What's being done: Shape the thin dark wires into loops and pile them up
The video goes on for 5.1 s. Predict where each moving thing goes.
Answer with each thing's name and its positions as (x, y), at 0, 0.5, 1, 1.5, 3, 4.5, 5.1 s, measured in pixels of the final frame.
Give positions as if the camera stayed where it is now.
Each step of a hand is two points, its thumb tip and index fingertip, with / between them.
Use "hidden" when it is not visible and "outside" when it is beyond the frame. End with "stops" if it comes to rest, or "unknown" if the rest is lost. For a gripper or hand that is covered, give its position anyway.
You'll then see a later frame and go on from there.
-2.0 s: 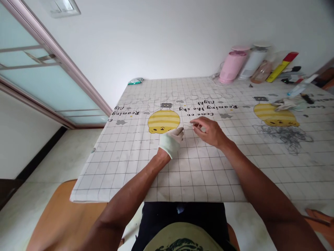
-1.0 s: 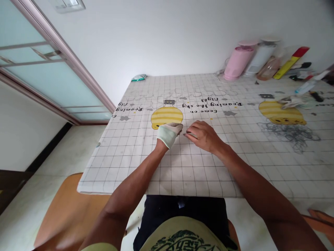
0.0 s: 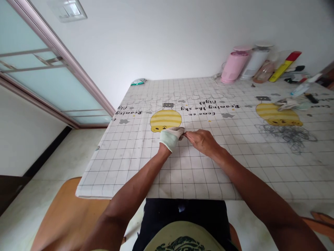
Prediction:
thin dark wire: (184, 134) (192, 134) (185, 134) (185, 135) (190, 130) (182, 134) (185, 131)
left hand: (183, 128)/(184, 134) (194, 138)/(197, 142) (185, 129)/(183, 137) (184, 131)/(183, 139) (186, 132)/(186, 133) (181, 125)/(181, 128) (182, 126)/(184, 129)
right hand: (186, 135)/(191, 142) (192, 131)/(189, 131) (189, 137)/(188, 143) (188, 138)/(188, 144) (197, 130)/(194, 131) (184, 138)/(184, 136) (191, 134)/(186, 135)

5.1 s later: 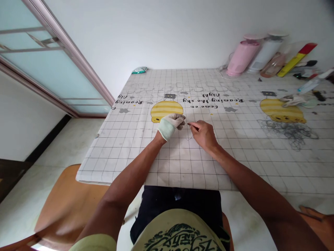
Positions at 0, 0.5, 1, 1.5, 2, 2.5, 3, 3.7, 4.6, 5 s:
thin dark wire: (186, 123) (196, 125) (187, 120) (188, 121) (187, 121) (190, 117) (192, 121) (184, 122) (190, 120) (190, 120)
left hand: (183, 118)/(185, 120) (195, 126)/(194, 130) (186, 117)/(187, 118) (185, 119)/(187, 119) (185, 120)/(186, 119) (185, 116)/(185, 121) (192, 127)/(189, 129) (180, 120)/(181, 117) (188, 122)/(185, 128) (188, 128)/(185, 128)
right hand: (191, 126)/(187, 127) (200, 119)/(196, 121) (191, 123)/(188, 122) (191, 123)/(189, 124) (192, 125)/(187, 120) (197, 121)/(193, 118) (198, 121)/(193, 119) (193, 127)/(185, 124) (198, 122)/(193, 119) (198, 123)/(193, 119)

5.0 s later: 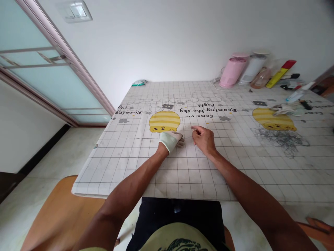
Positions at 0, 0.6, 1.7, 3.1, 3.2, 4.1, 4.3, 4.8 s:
thin dark wire: (187, 130) (184, 129) (181, 137) (192, 130) (196, 123) (218, 101) (222, 99) hidden
left hand: (185, 137)/(182, 137) (179, 129)/(179, 133) unknown
right hand: (194, 133)/(189, 128) (192, 134)/(187, 130) (183, 141)/(183, 147) (197, 128)/(193, 129) (203, 122)/(199, 123) (223, 103)/(221, 104) (242, 98)/(238, 98) (332, 155)/(323, 155)

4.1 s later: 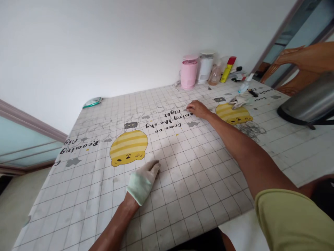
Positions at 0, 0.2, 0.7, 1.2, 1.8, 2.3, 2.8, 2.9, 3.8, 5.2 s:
thin dark wire: hidden hidden hidden hidden (255, 131) (259, 142) (276, 135) (276, 132) (292, 121) (197, 152)
left hand: (158, 164)/(159, 162) (158, 164)/(160, 163) (160, 164)/(161, 167) (161, 165)/(162, 170) (160, 164)/(161, 169) (161, 166)/(162, 170) (161, 165)/(162, 166) (161, 165)/(162, 166) (162, 166)/(162, 168) (155, 163)/(159, 160)
right hand: (188, 109)/(187, 110) (202, 103)/(199, 103) (286, 141)/(280, 141) (253, 137)/(247, 137) (260, 132)/(256, 132) (267, 149)/(266, 150) (281, 133)/(284, 132) (280, 128)/(285, 128) (297, 113)/(306, 116) (206, 161)/(195, 160)

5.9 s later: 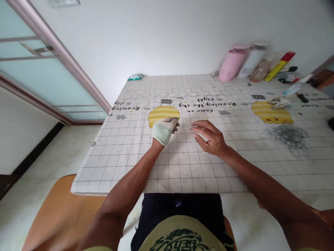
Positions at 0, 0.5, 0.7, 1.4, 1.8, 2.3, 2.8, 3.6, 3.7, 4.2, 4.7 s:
thin dark wire: (188, 127) (186, 122) (188, 120) (188, 123) (187, 122) (185, 123) (186, 124) (188, 125) stops
left hand: (178, 118)/(179, 123) (174, 118)/(173, 116) (185, 127)/(184, 116) (187, 125)/(191, 126) (183, 121)/(182, 121) (183, 119)/(186, 125) (184, 121)/(184, 127) (186, 121)/(185, 129) (186, 120)/(184, 129) (189, 121)/(187, 131) (189, 124)/(188, 129)
right hand: (195, 136)/(189, 129) (190, 121)/(191, 127) (191, 119)/(193, 126) (191, 119)/(189, 128) (200, 117)/(197, 113) (189, 123)/(188, 124) (190, 124)/(187, 126) (192, 125)/(189, 116) (192, 126)/(189, 117) (195, 124)/(188, 124) (193, 126)/(188, 121)

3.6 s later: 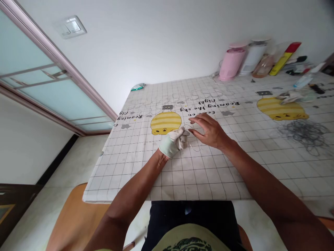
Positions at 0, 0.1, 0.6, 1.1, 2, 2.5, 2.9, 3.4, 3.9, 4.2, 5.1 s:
left hand: (185, 126)/(185, 134) (185, 126)/(184, 134) (187, 126)/(187, 136) (188, 130)/(189, 133) (189, 132)/(192, 131) (187, 131)/(189, 134) (188, 133)/(189, 138) (187, 129)/(190, 132) (188, 130)/(192, 133) (188, 131)/(189, 136) (181, 126)/(183, 130)
right hand: (191, 130)/(187, 121) (192, 130)/(188, 122) (194, 128)/(187, 130) (192, 130)/(187, 126) (198, 122)/(195, 125) (188, 130)/(186, 126) (188, 130)/(185, 132) (190, 126)/(189, 127) (191, 126)/(189, 127) (189, 128)/(188, 131) (187, 134)/(186, 136)

